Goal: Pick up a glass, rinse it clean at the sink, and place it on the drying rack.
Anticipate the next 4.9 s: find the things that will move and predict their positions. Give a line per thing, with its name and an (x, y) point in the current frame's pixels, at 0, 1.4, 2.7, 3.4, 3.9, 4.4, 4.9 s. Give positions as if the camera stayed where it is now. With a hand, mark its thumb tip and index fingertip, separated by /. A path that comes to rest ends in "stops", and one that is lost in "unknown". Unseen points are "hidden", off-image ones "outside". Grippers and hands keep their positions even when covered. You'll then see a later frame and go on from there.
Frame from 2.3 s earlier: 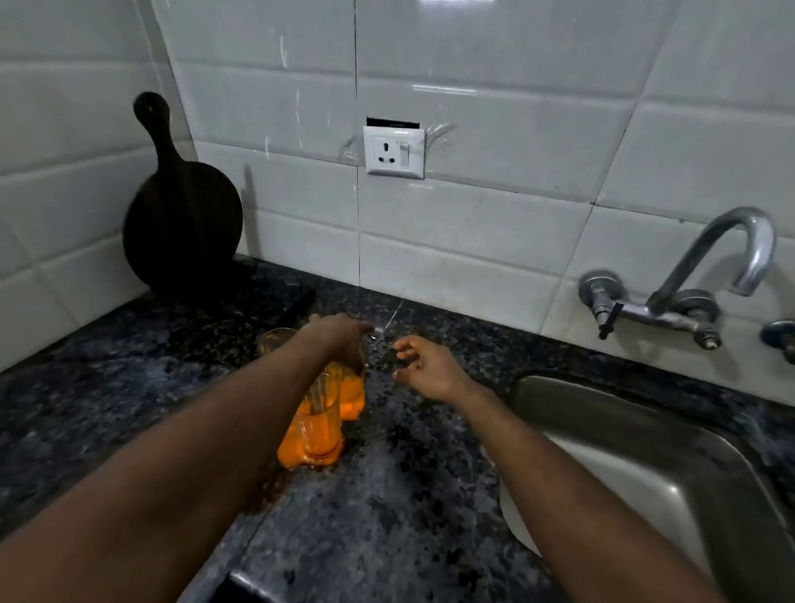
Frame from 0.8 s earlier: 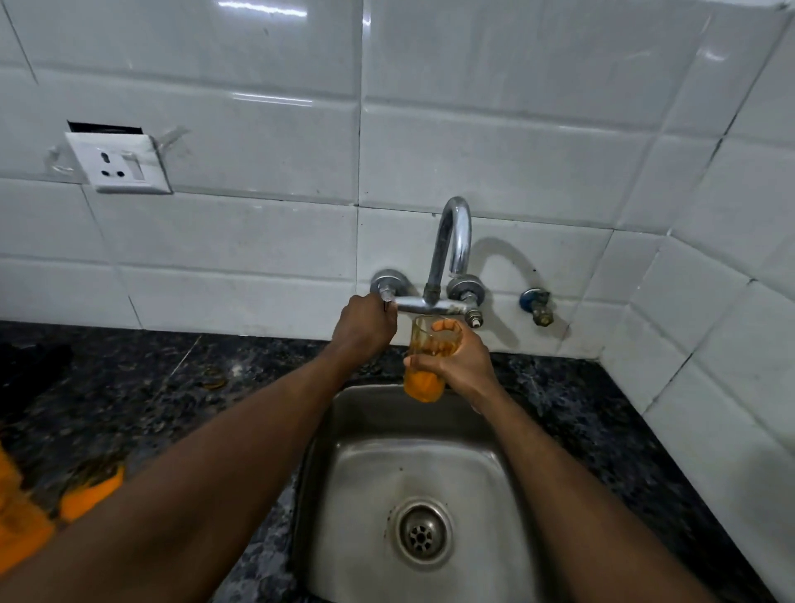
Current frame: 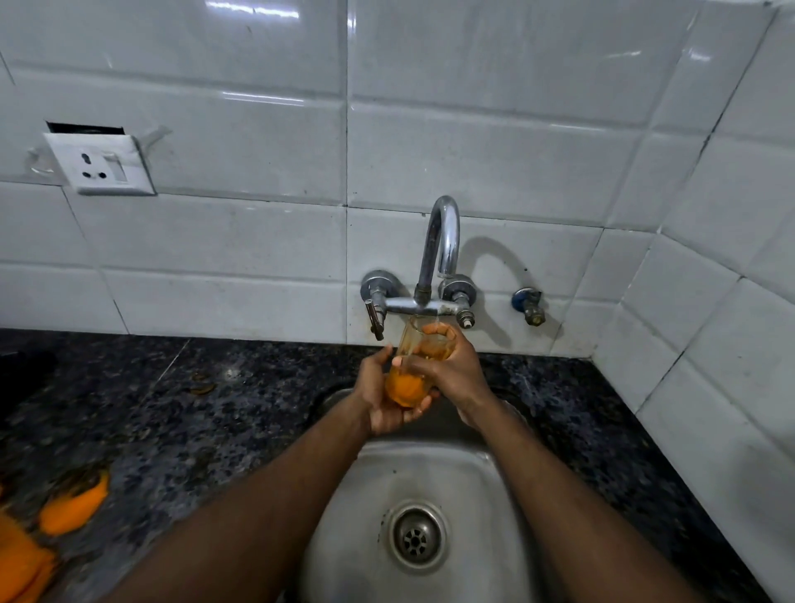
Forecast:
clear drinking glass: (416, 364) (419, 365) (399, 363) (399, 366) (405, 378) stops
left hand: (396, 348)/(431, 376) (399, 352)/(423, 371) (386, 332)/(393, 350) (383, 332)/(392, 345) (387, 347)/(393, 364) (387, 337)/(394, 351) (375, 340)/(385, 358)
right hand: (395, 364)/(422, 329) (397, 369)/(430, 326) (422, 396)/(379, 381) (422, 398)/(382, 387) (427, 392)/(396, 384) (422, 403)/(374, 386) (425, 393)/(389, 384)

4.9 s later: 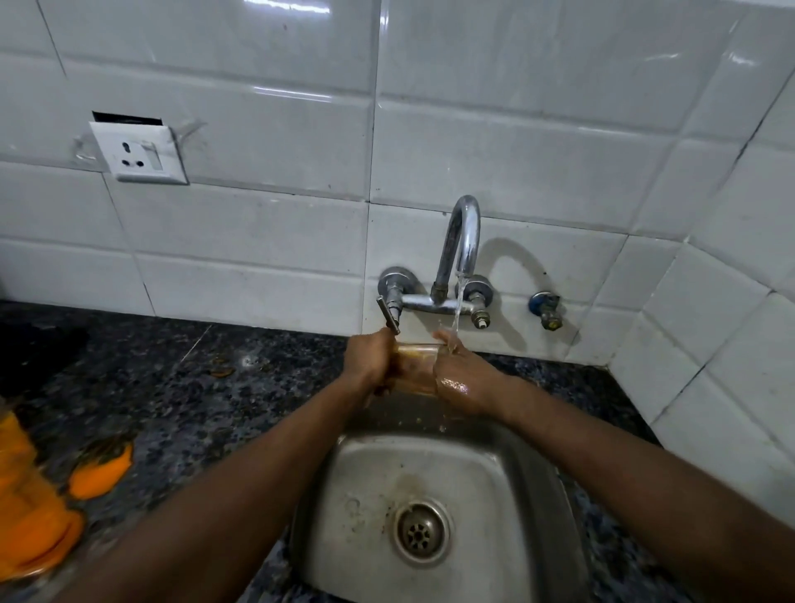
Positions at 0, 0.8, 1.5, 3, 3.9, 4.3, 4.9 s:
clear drinking glass: (412, 369) (412, 364) (410, 356) (412, 351) (410, 364) (415, 365) (415, 356)
right hand: (436, 390)/(401, 378) (436, 393)/(404, 380) (415, 357)/(403, 347) (429, 316)/(417, 342) (434, 382)/(413, 373) (436, 368)/(418, 355) (441, 376)/(409, 368)

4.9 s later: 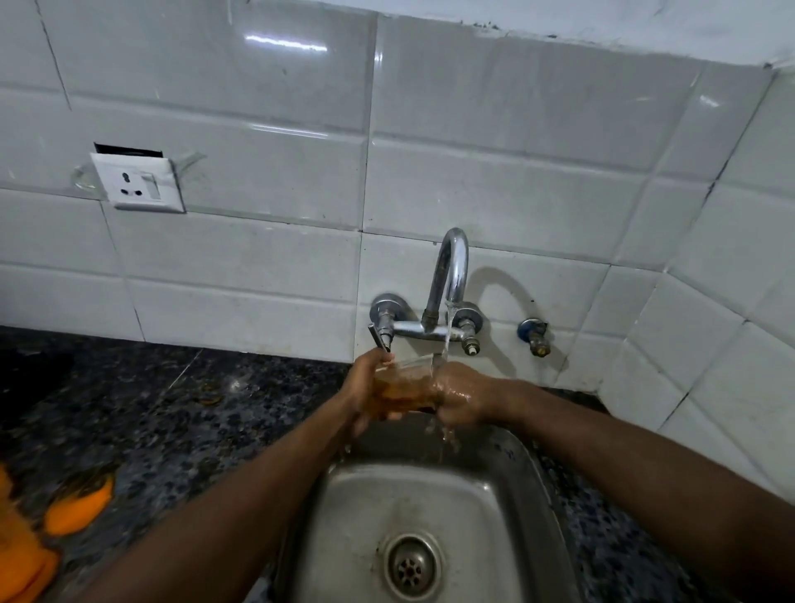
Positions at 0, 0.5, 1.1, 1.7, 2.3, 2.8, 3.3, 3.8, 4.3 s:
clear drinking glass: (406, 384) (410, 393) (410, 380) (419, 382) (406, 383) (409, 370) (408, 372) (412, 370) (430, 373)
left hand: (390, 356)/(404, 375) (389, 361)/(399, 380) (384, 352)/(396, 367) (393, 344)/(403, 355) (387, 356)/(398, 373) (388, 333)/(396, 346) (390, 342)/(401, 359) (393, 332)/(399, 348) (385, 374)/(399, 400)
right hand: (432, 405)/(400, 396) (426, 402)/(400, 385) (427, 410)/(393, 394) (429, 343)/(417, 364) (421, 340)/(415, 375) (429, 329)/(419, 358) (425, 329)/(420, 366) (432, 328)/(419, 361) (419, 330)/(433, 348)

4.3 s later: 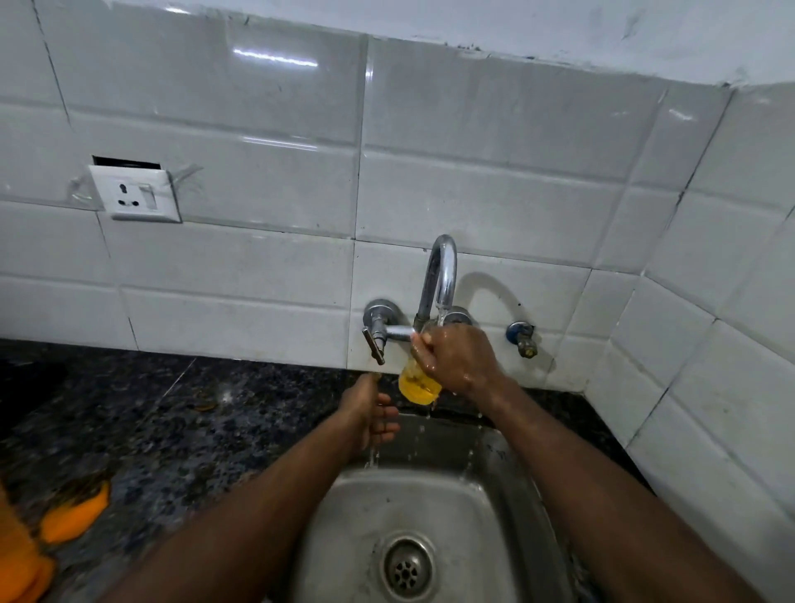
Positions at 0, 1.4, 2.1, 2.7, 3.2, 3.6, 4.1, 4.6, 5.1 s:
left hand: (379, 375)/(394, 401) (407, 329)/(400, 348) (425, 329)/(418, 358) (423, 332)/(419, 356) (427, 332)/(423, 354) (438, 342)/(429, 361) (392, 337)/(425, 375) (391, 331)/(400, 346) (397, 327)/(403, 336)
right hand: (412, 332)/(425, 349) (410, 404)/(421, 357) (401, 397)/(421, 356) (407, 405)/(417, 368) (400, 396)/(421, 359) (409, 409)/(419, 372) (402, 378)/(435, 327) (418, 335)/(431, 328) (414, 394)/(406, 336)

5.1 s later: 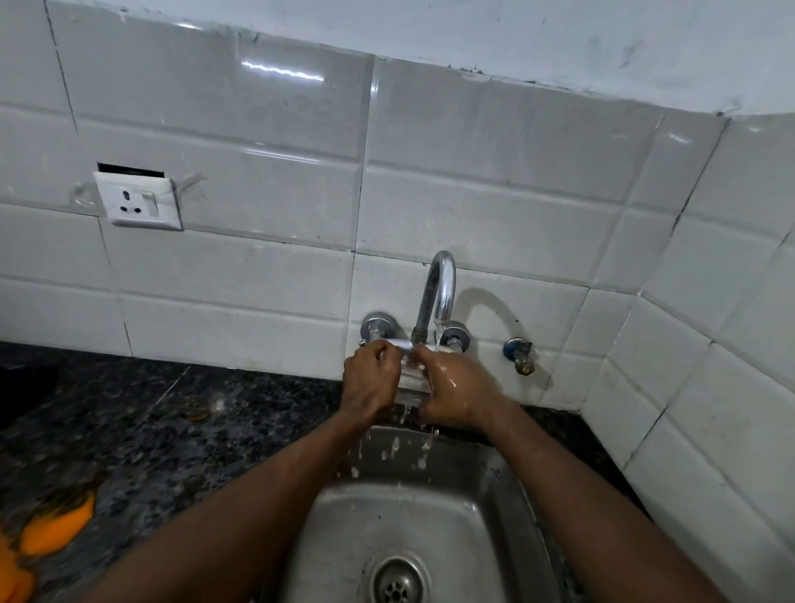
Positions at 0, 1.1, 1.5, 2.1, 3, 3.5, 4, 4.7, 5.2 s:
clear drinking glass: (411, 379) hidden hidden hidden (430, 388) (424, 413) (400, 398) (417, 401) (417, 409)
left hand: (394, 342)/(400, 350) (422, 336)/(423, 357) (424, 345)/(422, 368) (420, 343)/(416, 369) (391, 389)/(407, 416) (443, 364)/(426, 362) (383, 359)/(380, 388) (377, 397)/(388, 407) (391, 391)/(411, 425)
right hand: (410, 409)/(403, 350) (402, 404)/(409, 363) (396, 413)/(416, 355) (401, 413)/(420, 326) (409, 368)/(442, 353) (441, 385)/(392, 416) (395, 368)/(411, 381) (398, 384)/(425, 360) (392, 402)/(409, 369)

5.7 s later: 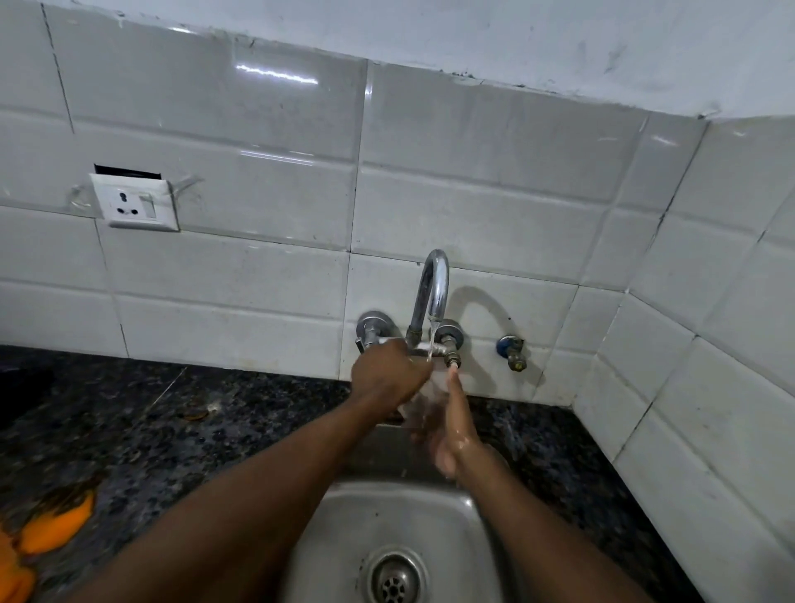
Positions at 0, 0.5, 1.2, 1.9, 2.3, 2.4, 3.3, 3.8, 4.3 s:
clear drinking glass: (419, 402) (405, 391) (414, 380) (378, 407) (321, 385) (300, 377) outside outside outside
left hand: (427, 354)/(407, 367) (382, 357)/(388, 379) (374, 343)/(375, 351) (403, 362)/(378, 361) (309, 312)/(298, 342) (263, 337)/(258, 348) outside outside outside
right hand: (444, 369)/(405, 391) (409, 367)/(419, 373) (398, 360)/(426, 348) (366, 421)/(375, 386) (296, 397)/(318, 361) (275, 395)/(299, 355) outside outside outside

